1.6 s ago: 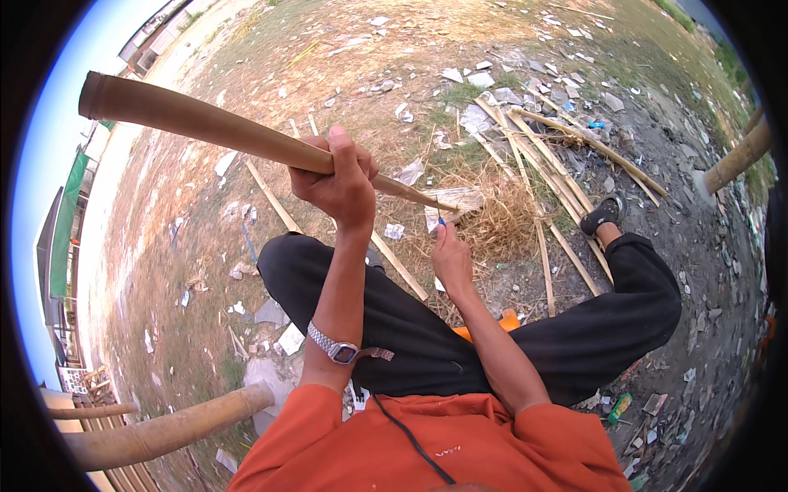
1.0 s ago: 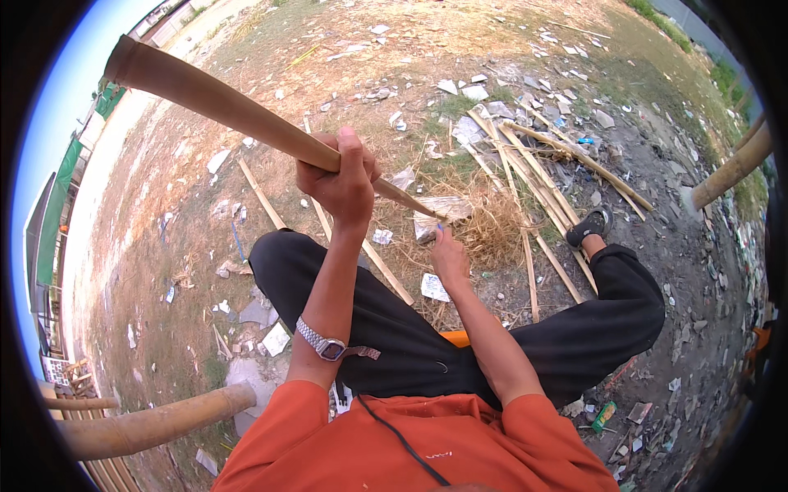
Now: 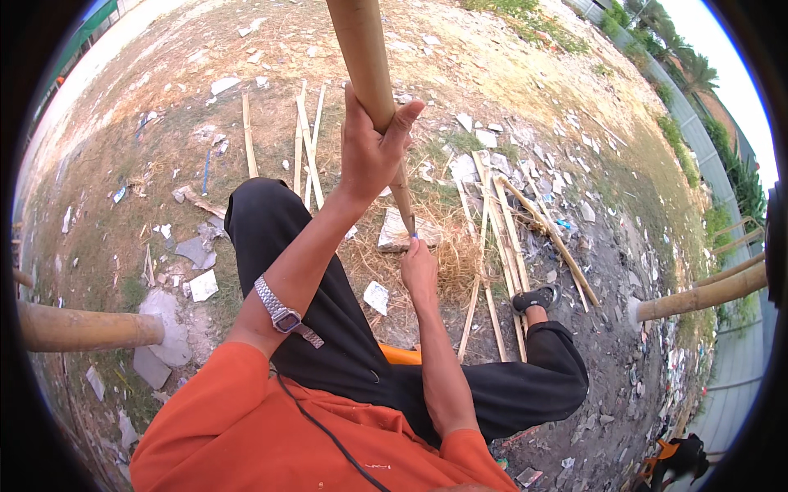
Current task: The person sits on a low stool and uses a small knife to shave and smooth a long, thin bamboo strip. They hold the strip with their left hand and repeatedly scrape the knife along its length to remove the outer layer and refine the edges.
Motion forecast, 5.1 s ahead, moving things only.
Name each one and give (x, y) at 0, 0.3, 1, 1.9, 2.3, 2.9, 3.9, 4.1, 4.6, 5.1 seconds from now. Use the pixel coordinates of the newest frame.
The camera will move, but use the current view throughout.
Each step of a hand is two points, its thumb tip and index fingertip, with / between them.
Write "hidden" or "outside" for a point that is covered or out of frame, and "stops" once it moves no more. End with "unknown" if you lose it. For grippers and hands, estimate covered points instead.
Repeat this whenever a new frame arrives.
long thin bamboo strip: (379, 111) (395, 111) (392, 117) (386, 142) (514, 161) (420, 155) (347, 168) (363, 161) (377, 173) (379, 171)
small blue utility knife: (414, 235) (419, 252) (419, 238) (447, 196) (534, 184) (443, 176) (432, 230) (415, 240) (399, 229) (403, 248)
left hand: (422, 107)/(387, 99) (430, 107)/(397, 92) (420, 98)/(398, 81) (349, 102)/(337, 96) (417, 174)/(392, 196) (351, 55)/(361, 46) (186, 93)/(261, 93) (252, 98)/(324, 106) (263, 124)/(323, 151) (263, 125)/(319, 153)
right hand: (416, 236)/(415, 245) (419, 247)/(420, 253) (422, 243)/(415, 253) (472, 169)/(455, 179) (553, 166)/(541, 163) (434, 176)/(445, 177) (425, 228)/(433, 227) (411, 252)/(413, 249) (397, 240)/(403, 242) (400, 260)/(403, 261)

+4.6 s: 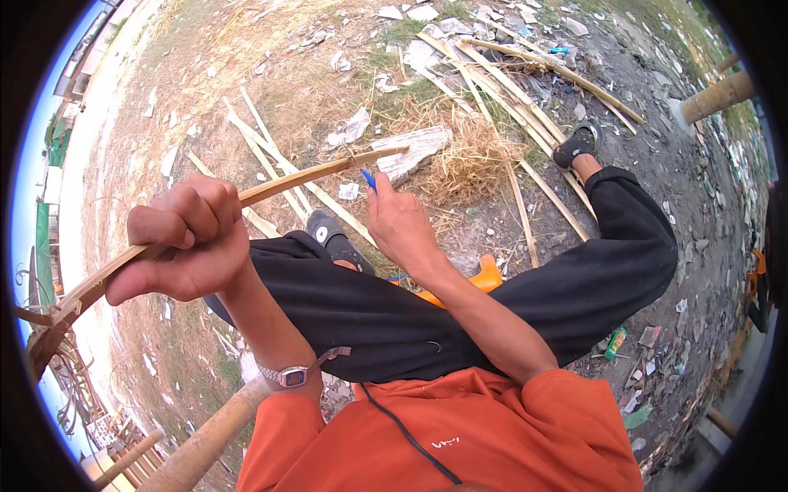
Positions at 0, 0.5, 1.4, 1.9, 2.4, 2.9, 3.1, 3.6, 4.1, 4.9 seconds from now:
long thin bamboo strip: (246, 198) (247, 193) (248, 205) (243, 202) (237, 218) (254, 197) (244, 186) (250, 188) stops
small blue utility knife: (369, 180) (399, 183) (362, 180) (357, 180) (384, 182) (362, 166) (373, 166) (362, 174) (388, 164) (393, 160)
left hand: (113, 304)/(177, 244) (113, 305)/(176, 249) (116, 336)/(181, 267) (109, 318)/(169, 255) (116, 289)/(173, 238) (127, 302)/(190, 244) (121, 292)/(183, 240) (117, 292)/(180, 236) (117, 300)/(181, 241) (121, 306)/(187, 249)
right hand: (374, 194)/(383, 190) (403, 199)/(409, 196) (365, 187)/(379, 210) (361, 181)/(369, 204) (382, 171)/(390, 189) (367, 169)/(375, 196) (389, 173)/(399, 192) (371, 175)/(379, 200) (387, 164)/(394, 188) (386, 162)/(395, 182)

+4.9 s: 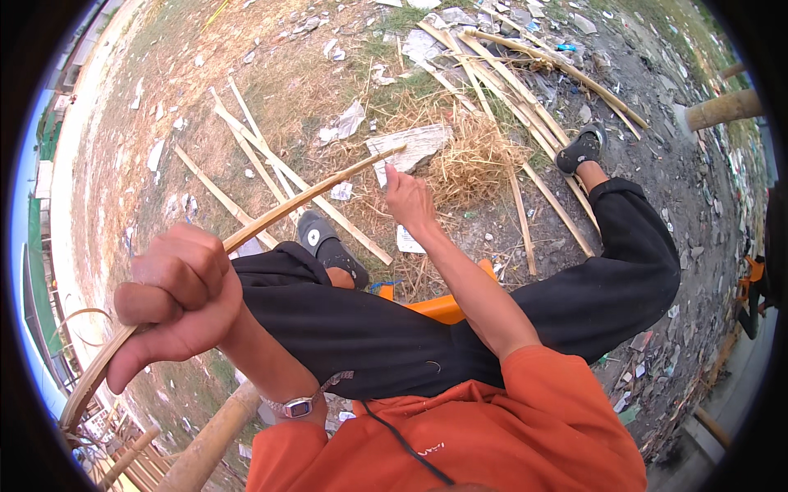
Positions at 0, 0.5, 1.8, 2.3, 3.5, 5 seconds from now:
long thin bamboo strip: (236, 240) (243, 249) (244, 228) (245, 235) (234, 238) (260, 241)
small blue utility knife: (388, 166) (402, 160) (384, 171) (367, 181) (363, 176) (375, 172)
left hand: (119, 393)/(171, 318) (121, 400)/(179, 316) (105, 373)/(166, 297) (114, 384)/(167, 307) (105, 346)/(162, 281) (132, 413)/(183, 327)
right hand: (381, 170)/(389, 190) (401, 162)/(415, 178) (384, 174)/(388, 190) (373, 186)/(375, 196) (365, 182)/(376, 190) (385, 173)/(390, 195)

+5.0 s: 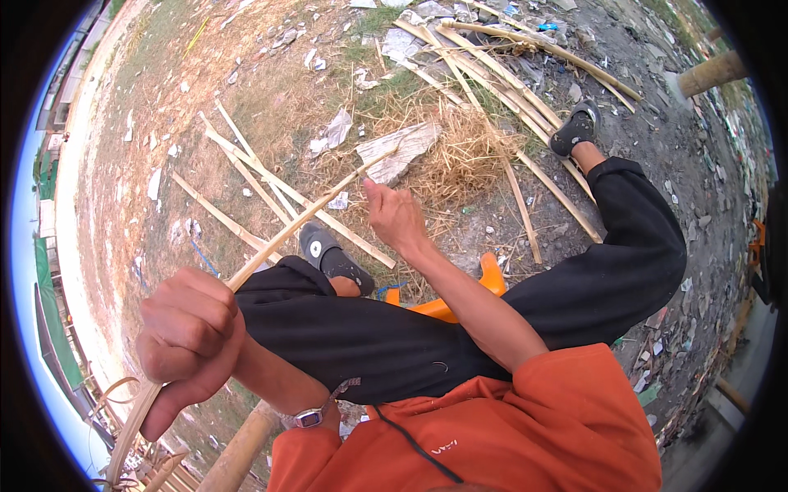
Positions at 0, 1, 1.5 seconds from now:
long thin bamboo strip: (246, 271) (242, 276) (221, 274)
small blue utility knife: (366, 178) (420, 171) (353, 191)
left hand: (149, 436)/(186, 356) (156, 441)/(193, 361) (131, 401)/(175, 334)
right hand: (375, 179)/(383, 200) (422, 171)/(437, 192) (357, 195)/(365, 220)

